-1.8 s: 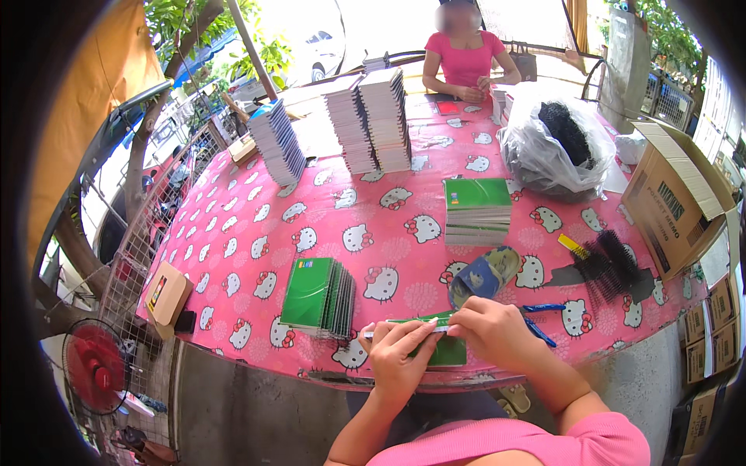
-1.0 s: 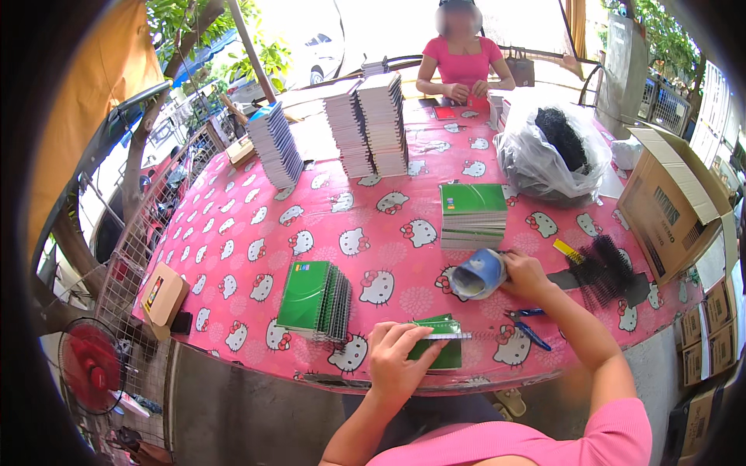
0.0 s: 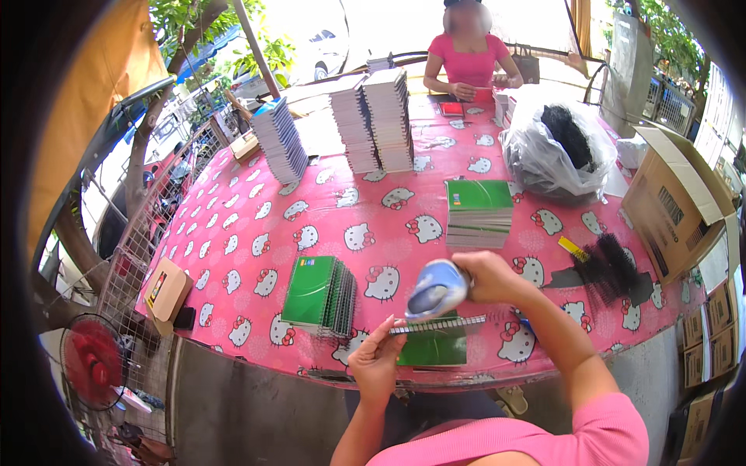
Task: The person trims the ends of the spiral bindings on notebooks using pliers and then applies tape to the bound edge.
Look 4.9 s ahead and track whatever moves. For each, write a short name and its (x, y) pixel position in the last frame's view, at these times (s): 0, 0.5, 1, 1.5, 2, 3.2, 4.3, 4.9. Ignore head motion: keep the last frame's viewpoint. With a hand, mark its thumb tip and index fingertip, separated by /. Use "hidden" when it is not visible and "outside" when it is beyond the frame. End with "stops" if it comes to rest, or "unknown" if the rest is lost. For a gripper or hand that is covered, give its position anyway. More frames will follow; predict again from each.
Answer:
blue camouflage slipper: (439, 289) (463, 280) stops
blue-handled pliers: (521, 319) (521, 319) (524, 325) (495, 347) (461, 362) (533, 324) stops
green pocket notebook: (435, 326) (434, 330) (442, 326) (430, 324) (434, 316) (311, 281) stops
green pocket notebook: (432, 349) (432, 349) (432, 349) (432, 349) (432, 349) (435, 320) (460, 309) (448, 300)
left hand: (402, 336)/(391, 316) (402, 341)/(394, 323) (415, 336)/(403, 326) (443, 356)/(436, 349) (414, 339)/(403, 345) (429, 331)/(416, 306) (447, 330)/(438, 321) (449, 333)/(442, 323)
right hand: (463, 293)/(451, 273) (484, 289)/(487, 261) (510, 339)/(523, 308) (497, 359)/(506, 335) (472, 366)/(472, 357) (441, 336)/(455, 320) (463, 322)/(462, 312) (471, 328)/(462, 318)

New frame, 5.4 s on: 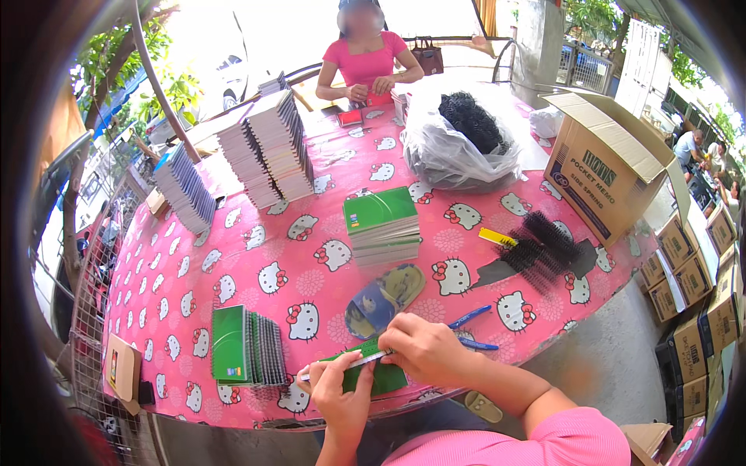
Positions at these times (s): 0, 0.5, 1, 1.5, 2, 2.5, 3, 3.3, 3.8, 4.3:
blue camouflage slipper: (385, 299) (385, 299) (380, 304) (407, 320) (359, 309) (338, 301) (395, 305) stops
green pocket notebook: (353, 361) (352, 365) (354, 366) (362, 359) (353, 351) (348, 353) (383, 343) stops
black spiral coil: hidden hidden (421, 348) hidden hidden hidden hidden hidden hidden (409, 339)
left hand: (369, 366)/(355, 355) (370, 365)/(356, 353) (378, 369)/(364, 358) (376, 365)/(357, 357) (327, 354)/(313, 343) (315, 362)/(303, 347) (318, 364)/(309, 355) (317, 369)/(307, 363) (324, 377)/(317, 366) (335, 377)/(329, 370)
right hand: (384, 358)/(386, 344) (379, 360)/(386, 350) (403, 306)/(398, 286) (411, 319)/(398, 298) (387, 327)/(357, 300) (381, 310)/(366, 285) (354, 385)/(358, 372) (343, 392)/(340, 384) (331, 385)/(317, 372) (345, 384)/(334, 373)

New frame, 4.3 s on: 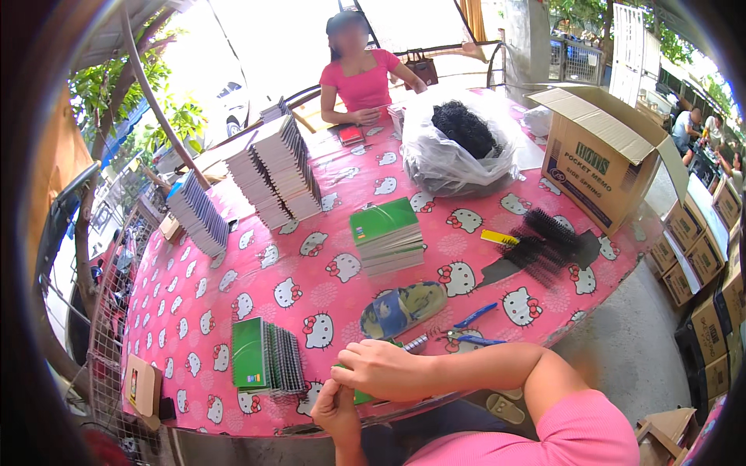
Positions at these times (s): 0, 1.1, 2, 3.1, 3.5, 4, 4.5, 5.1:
blue camouflage slipper: (403, 309) (403, 309) (403, 309) (403, 309) (403, 309) (403, 309) (403, 309) (427, 277)
green pocket notebook: (390, 349) (233, 327) (244, 358) stops
green pocket notebook: (384, 382) (384, 382) (383, 368) (355, 365) (353, 367) (353, 367) (350, 369) (362, 371)
black spiral coil: (416, 341) (264, 341) (259, 356) stops
black spiral coil: hidden hidden hidden hidden hidden (393, 351) (387, 358) (419, 355)
left hand: (348, 382)/(342, 375) (212, 401)/(214, 384) (289, 393)/(271, 376) (371, 366)/(363, 358) (369, 366)/(359, 361) (374, 367)/(364, 363) (373, 369)/(360, 362) (390, 369)/(373, 361)
right hand: (357, 386)/(345, 376) (235, 314)/(232, 301) (406, 353)/(411, 336) (510, 249)/(516, 242) (448, 302)/(436, 291) (387, 346)/(387, 342) (388, 364)/(387, 351) (422, 311)/(417, 288)

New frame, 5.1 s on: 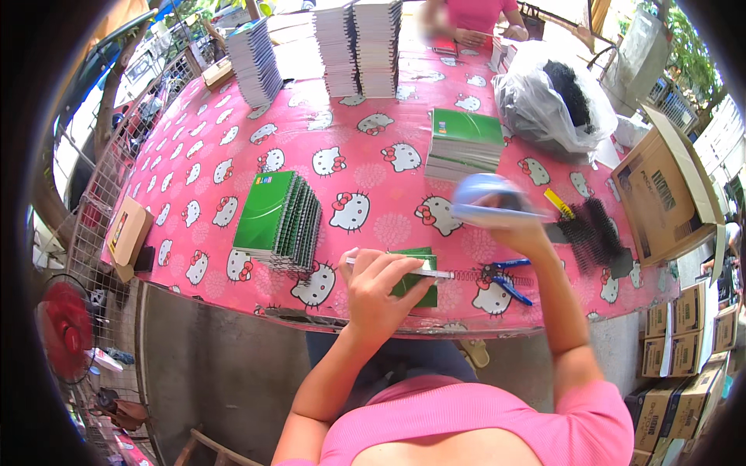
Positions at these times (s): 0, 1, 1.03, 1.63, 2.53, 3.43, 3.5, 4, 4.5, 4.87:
blue camouflage slipper: (494, 202) (408, 226) (410, 220) (459, 213) stops
blue-handled pliers: (504, 277) (504, 277) (504, 277) (499, 278) (434, 311) (501, 272) stops
green pocket notebook: (404, 268) (405, 268) (405, 263) (379, 240) (397, 259) (262, 204) stops
green pocket notebook: (418, 292) (418, 292) (418, 292) (418, 292) (418, 292) (406, 260) (396, 263) stops
black spiral coil: (466, 275) (417, 272) (418, 267) (397, 249) (416, 257) (284, 206) stops
left hand: (427, 277)/(416, 262) (366, 273)/(359, 249) (367, 274)/(360, 249) (387, 284)/(373, 279) (396, 278)/(388, 280) (350, 264)/(302, 225) (376, 279)/(348, 238) (401, 264)/(399, 256) unknown
right hand: (474, 233)/(478, 207) (438, 239)/(430, 215) (438, 235)/(430, 212) (499, 262)/(504, 231) (445, 311)/(439, 309) (426, 262)/(446, 251) (413, 268)/(432, 259) (516, 346)/(510, 314) unknown

